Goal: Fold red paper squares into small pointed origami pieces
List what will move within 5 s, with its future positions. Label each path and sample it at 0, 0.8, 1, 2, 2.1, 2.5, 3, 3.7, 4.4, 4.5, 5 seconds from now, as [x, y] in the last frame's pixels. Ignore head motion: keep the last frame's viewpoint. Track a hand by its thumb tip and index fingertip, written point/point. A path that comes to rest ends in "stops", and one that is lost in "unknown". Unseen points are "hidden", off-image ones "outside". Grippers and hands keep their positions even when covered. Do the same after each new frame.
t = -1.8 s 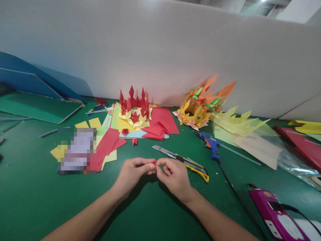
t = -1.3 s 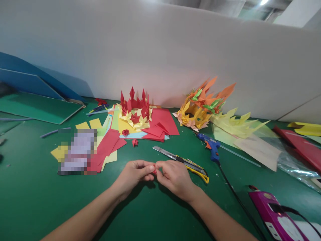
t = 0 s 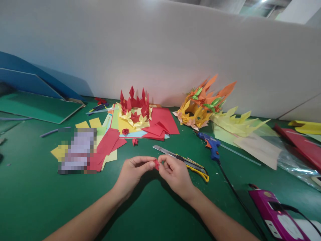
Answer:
small folded red origami piece: [156, 164] [154, 166] [154, 167] [155, 166] [155, 165] [154, 164] [153, 164] [143, 153] [142, 142] stops
red paper square: [162, 127] [162, 127] [162, 127] [162, 127] [162, 127] [162, 127] [162, 127] [162, 127] [162, 127] [161, 127] [147, 143]
left hand: [159, 164]/[156, 161] [156, 162]/[155, 162] [156, 163]/[155, 163] [160, 171]/[161, 167] [160, 172]/[160, 165] [158, 171]/[159, 164] [157, 171]/[159, 165] [147, 156]/[146, 150] [133, 145]/[136, 145] [136, 147]/[139, 148] [143, 145]/[149, 144]
right hand: [160, 163]/[158, 166] [159, 165]/[156, 169] [158, 166]/[156, 170] [158, 166]/[157, 170] [157, 165]/[156, 168] [157, 164]/[156, 164] [156, 164]/[153, 168] [163, 154]/[158, 149] [170, 139]/[162, 136] [169, 139]/[161, 135] [164, 160]/[151, 150]

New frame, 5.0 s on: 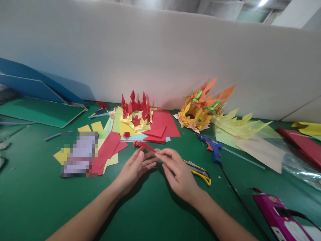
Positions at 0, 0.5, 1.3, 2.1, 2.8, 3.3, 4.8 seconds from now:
red paper square: [148, 148] [148, 160] [153, 164] [150, 170] [156, 167] [157, 166] [160, 170]
left hand: [144, 149]/[151, 148] [158, 167]/[152, 148] [149, 161]/[145, 146] [154, 165]/[153, 165] [154, 162]/[154, 168] [155, 162]/[158, 168] [157, 165]/[153, 169]
right hand: [166, 164]/[153, 154] [156, 171]/[161, 159] [166, 167]/[155, 166] [156, 175]/[154, 177] [160, 165]/[165, 157] [156, 166]/[153, 161] [156, 166]/[155, 163]

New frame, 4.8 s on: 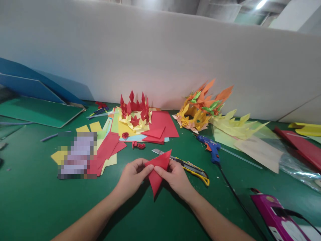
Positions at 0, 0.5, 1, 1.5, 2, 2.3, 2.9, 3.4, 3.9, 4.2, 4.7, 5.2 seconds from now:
left hand: [155, 165]/[152, 169] [153, 161]/[145, 168] [146, 161]/[145, 166] [145, 162]/[142, 168] [146, 160]/[143, 167] [149, 163]/[145, 171] [152, 164]/[146, 170] [154, 164]/[146, 171] [151, 164]/[149, 161] [148, 166]/[157, 170] [146, 162]/[154, 161] [151, 172]/[157, 171]
right hand: [155, 166]/[153, 163] [154, 167]/[152, 165] [151, 167]/[153, 172] [175, 149]/[175, 155] [168, 155]/[162, 160] [167, 155]/[166, 162] [167, 155]/[166, 162] [168, 154]/[170, 161] [168, 153]/[171, 161] [176, 150]/[177, 159] [156, 162]/[160, 172] [157, 165]/[162, 174]

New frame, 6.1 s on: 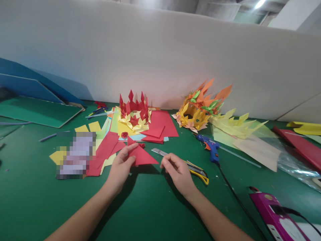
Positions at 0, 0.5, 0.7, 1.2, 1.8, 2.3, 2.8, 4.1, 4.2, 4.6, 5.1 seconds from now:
red paper square: [141, 155] [147, 157] [150, 158] [153, 162] [156, 168] [155, 173] [154, 167] [152, 176] [153, 177] stops
left hand: [138, 155]/[138, 144] [152, 164]/[143, 143] [150, 161]/[140, 142] [149, 165]/[147, 151] [145, 159]/[147, 164] [151, 164]/[149, 165] [148, 163]/[150, 165] [151, 169]/[156, 170] [152, 169]/[155, 171] [151, 171]/[154, 174] [151, 167]/[152, 170]
right hand: [163, 160]/[162, 168] [157, 165]/[153, 157] [161, 163]/[158, 150] [162, 160]/[163, 152] [167, 161]/[165, 161] [168, 164]/[162, 164] [161, 163]/[158, 162] [159, 169]/[156, 172] [159, 169]/[157, 173] [158, 171]/[155, 176] [157, 169]/[156, 169]

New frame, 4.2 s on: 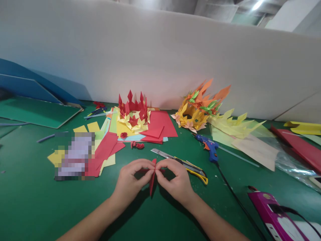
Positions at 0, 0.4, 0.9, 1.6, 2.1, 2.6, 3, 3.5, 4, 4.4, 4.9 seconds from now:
red paper square: [152, 177] [155, 178] [155, 177] [151, 173] [151, 172] [150, 170] [151, 166] [151, 168] [155, 174] [156, 174] [151, 165]
left hand: [151, 170]/[155, 171] [151, 171]/[154, 174] [150, 167]/[152, 171] [151, 163]/[147, 165] [151, 166]/[151, 164] [152, 164]/[152, 162] [144, 153]/[156, 165] [158, 171]/[154, 168] [155, 171]/[156, 173] [156, 170]/[155, 173] [152, 162]/[149, 168]
right hand: [159, 170]/[156, 173] [157, 171]/[155, 177] [157, 170]/[156, 170] [156, 167]/[156, 161] [156, 165]/[157, 163] [159, 166]/[154, 160] [159, 163]/[158, 165] [160, 161]/[161, 166] [155, 165]/[159, 171] [156, 163]/[159, 171] [152, 167]/[156, 171]

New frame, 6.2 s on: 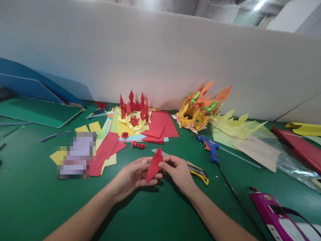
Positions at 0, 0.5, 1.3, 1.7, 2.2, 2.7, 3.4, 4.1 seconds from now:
red paper square: [154, 165] [154, 174] [151, 168] [152, 169] [154, 167] [154, 169] [151, 169] [150, 171]
left hand: [152, 162]/[157, 160] [156, 176]/[155, 171] [153, 164]/[149, 162] [155, 164]/[147, 156] [155, 164]/[153, 163] [157, 167]/[156, 165] [159, 170]/[155, 163] [159, 173]/[156, 165]
right hand: [158, 163]/[159, 166] [158, 168]/[157, 169] [159, 165]/[157, 160] [163, 164]/[158, 163] [162, 165]/[159, 165] [159, 164]/[157, 167] [156, 166]/[152, 168] [156, 166]/[153, 169]

